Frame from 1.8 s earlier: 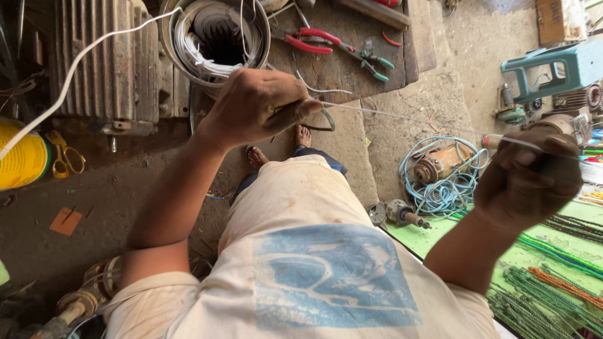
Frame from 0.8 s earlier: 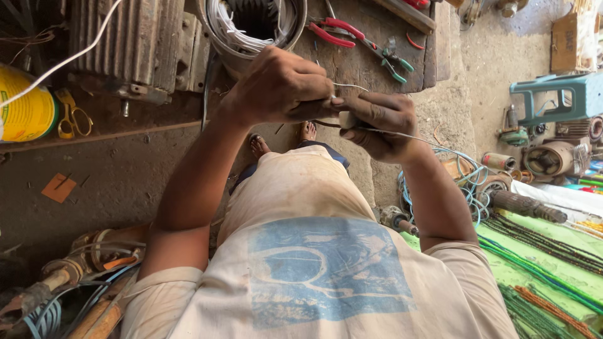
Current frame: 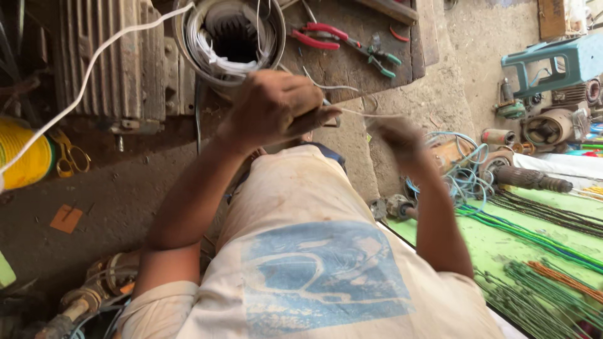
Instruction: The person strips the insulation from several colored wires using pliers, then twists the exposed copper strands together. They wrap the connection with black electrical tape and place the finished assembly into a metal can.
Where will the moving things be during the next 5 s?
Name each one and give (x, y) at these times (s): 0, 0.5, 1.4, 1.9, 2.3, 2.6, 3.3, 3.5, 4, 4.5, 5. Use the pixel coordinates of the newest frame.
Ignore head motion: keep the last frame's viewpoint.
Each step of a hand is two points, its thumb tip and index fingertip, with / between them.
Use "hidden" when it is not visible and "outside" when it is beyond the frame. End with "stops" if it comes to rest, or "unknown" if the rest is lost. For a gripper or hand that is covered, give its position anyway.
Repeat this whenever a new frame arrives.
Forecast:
flat steel blade: (348, 112) (355, 102) (343, 74) (480, 33) (435, 71) (406, 96) (409, 91) (407, 83) (402, 67) (358, 50) (343, 44)
black cable with colored wires: (198, 118) (198, 118) (198, 118) (198, 118) (198, 118) (198, 118) (198, 118) (198, 118) (198, 118) (198, 118) (202, 157)
white lead wire: (358, 114) (354, 106) (348, 89) (274, 77) (315, 89) (346, 100) (333, 95) (343, 89) (313, 87) (307, 94) (307, 94)
left hand: (337, 116)/(303, 113) (336, 109)/(311, 105) (323, 96)/(305, 95) (340, 97)/(320, 85) (385, 94)/(377, 83) (388, 102)/(371, 100) (383, 107)/(363, 105) (385, 102)/(363, 99) (385, 99)/(365, 94) (257, 168)/(246, 164) (215, 192)/(209, 191)
right hand: (383, 134)/(384, 130) (361, 127)/(348, 102) (347, 101)/(340, 66) (465, 72)/(458, 32) (401, 96)/(382, 80) (416, 112)/(394, 86) (420, 108)/(415, 95) (461, 98)/(453, 77) (411, 90)/(402, 63) (364, 67)/(351, 38) (354, 65)/(347, 48)

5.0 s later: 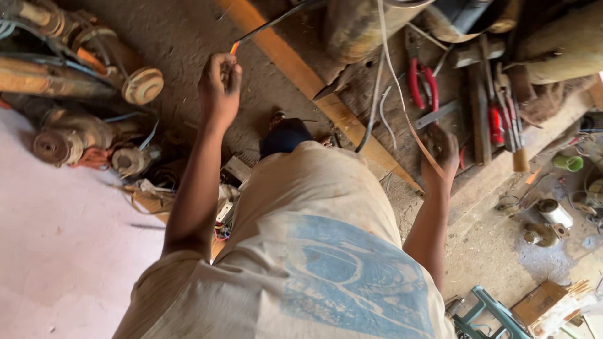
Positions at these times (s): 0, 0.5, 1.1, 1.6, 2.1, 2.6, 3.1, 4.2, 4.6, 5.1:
black cable with colored wires: (264, 26) (261, 19) (276, 39) (286, 24) (298, 29) (317, 38) (323, 22) (322, 26) (312, 26) (313, 31)
white lead wire: (396, 85) (396, 85) (396, 85) (396, 85) (396, 85) (376, 55) (387, 49) (388, 57) (380, 65) (382, 61)
left hand: (238, 54)/(235, 49) (235, 46)/(239, 37) (291, 90)/(285, 71) (295, 96)/(300, 88) (312, 85)/(316, 84) (375, 94)/(372, 88) (386, 72)/(377, 68) (389, 66)/(380, 61) (356, 65)/(357, 65) (355, 84)/(358, 89)
right hand: (423, 126)/(434, 110) (364, 144)/(369, 128) (310, 118)/(319, 90) (314, 104)/(318, 92) (441, 35)/(466, 25) (361, 135)/(365, 127) (364, 131)/(366, 122) (370, 109)/(372, 105) (371, 109)/(374, 104) (366, 108)/(368, 102)

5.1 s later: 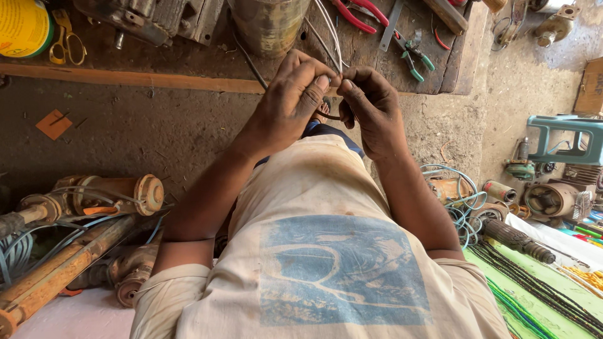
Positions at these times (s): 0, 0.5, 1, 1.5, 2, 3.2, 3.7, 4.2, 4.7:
left hand: (327, 80)/(330, 79) (331, 78)/(330, 70) (336, 75)/(331, 70) (342, 75)/(336, 69) (345, 67)/(335, 61) (339, 65)/(331, 53) (339, 67)/(328, 57) (337, 66)/(327, 53) (343, 63)/(329, 55)
right hand: (347, 86)/(344, 79) (346, 86)/(344, 81) (342, 89)/(340, 79) (393, 103)/(399, 81) (344, 76)/(347, 72) (339, 67)/(344, 65) (364, 66)/(358, 60) (334, 63)/(338, 65) (351, 66)/(356, 50)

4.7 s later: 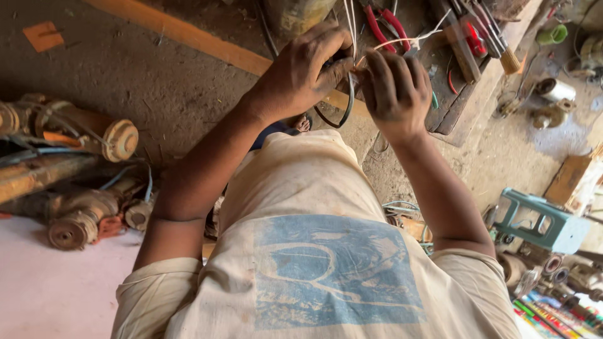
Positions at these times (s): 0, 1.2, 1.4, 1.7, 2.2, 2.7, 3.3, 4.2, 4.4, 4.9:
white lead wire: (351, 26) (355, 30) (353, 30) (351, 32) (354, 32) (353, 34) (356, 43) (356, 39) (361, 41) (362, 37)
white lead wire: (354, 26) (357, 29) (356, 29) (355, 32) (357, 32) (356, 34) (358, 43) (359, 39) (364, 41) (365, 37)
left hand: (355, 63)/(344, 50) (356, 61)/(349, 48) (354, 62)/(347, 49) (354, 61)/(345, 52) (354, 60)/(345, 50) (357, 62)/(344, 49) (358, 68)/(347, 55) (360, 68)/(350, 55) (363, 68)/(353, 57) (368, 65)/(356, 53)
right hand: (362, 70)/(371, 56) (369, 61)/(363, 79) (409, 71)/(383, 77) (419, 50)/(418, 47) (397, 81)/(400, 83) (365, 71)/(371, 63) (369, 85)/(371, 77) (373, 66)/(367, 63) (370, 57)/(362, 56) (371, 66)/(364, 66)

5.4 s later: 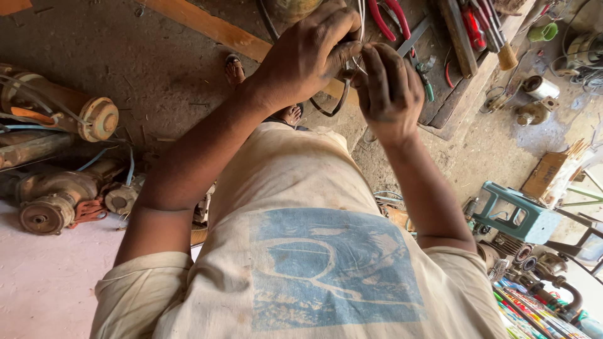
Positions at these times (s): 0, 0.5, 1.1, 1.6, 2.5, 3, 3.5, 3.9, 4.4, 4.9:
black cable with colored wires: (268, 21) (266, 12) (267, 7) (268, 11) (271, 10) (269, 6) (263, 4) (265, 0) outside outside
white lead wire: (361, 19) (362, 10) (363, 4) (364, 9) (367, 2) outside outside outside outside outside
white lead wire: (364, 19) (365, 10) (366, 4) (367, 9) (369, 2) outside outside outside outside outside
left hand: (362, 48)/(353, 29) (361, 32)/(351, 18) (365, 31)/(354, 16) (363, 35)/(351, 18) (371, 34)/(356, 22) (369, 24)/(352, 17) (360, 24)/(348, 13) (362, 20)/(346, 12) (376, 19)/(363, 8) (402, 18)/(386, 8)
right hand: (362, 63)/(371, 47) (365, 65)/(368, 71) (368, 34)/(366, 35) (365, 51)/(375, 36) (371, 36)/(370, 35) (366, 45)/(374, 40) (354, 56)/(367, 54) (361, 37)/(345, 46) (376, 20)/(367, 24) (384, 38)/(400, 20)

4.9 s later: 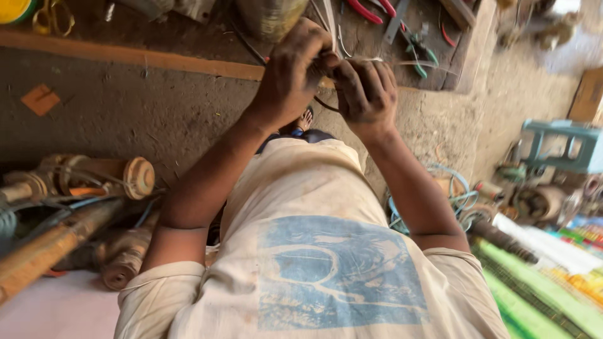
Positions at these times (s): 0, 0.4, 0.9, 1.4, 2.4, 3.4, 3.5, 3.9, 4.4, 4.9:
green-handled pliers: (418, 51) (418, 51) (404, 56) (360, 92) (295, 92) (301, 88) (302, 86) (303, 80) (299, 73) (310, 65)
red-handled pliers: (371, 8) (371, 8) (371, 8) (371, 8) (391, 69) (366, 88) (367, 87) (379, 85) (377, 83) (377, 57)
black cable with colored wires: (249, 45) (259, 45) (287, 57) (287, 57) (287, 57) (292, 57) (289, 57) (284, 62) stops
white lead wire: (332, 21) (339, 27) (334, 21) (334, 21) (334, 21) (337, 22) (331, 21) (330, 11) (327, 18) (324, 9)
left hand: (339, 60)/(325, 54) (347, 59)/(334, 43) (385, 126)/(383, 110) (396, 102)/(394, 76) (302, 122)/(283, 129) (304, 114)/(286, 122) (301, 111)/(285, 120) (291, 100)/(278, 106) (286, 95)/(280, 102) (286, 106)/(280, 106)
right hand: (333, 73)/(339, 59) (378, 65)/(368, 58) (412, 49)/(424, 43) (389, 40)/(379, 46) (402, 95)/(396, 83) (374, 102)/(386, 94) (373, 100)/(386, 93) (380, 116)/(378, 74) (390, 104)/(381, 62) (381, 82)/(380, 61)

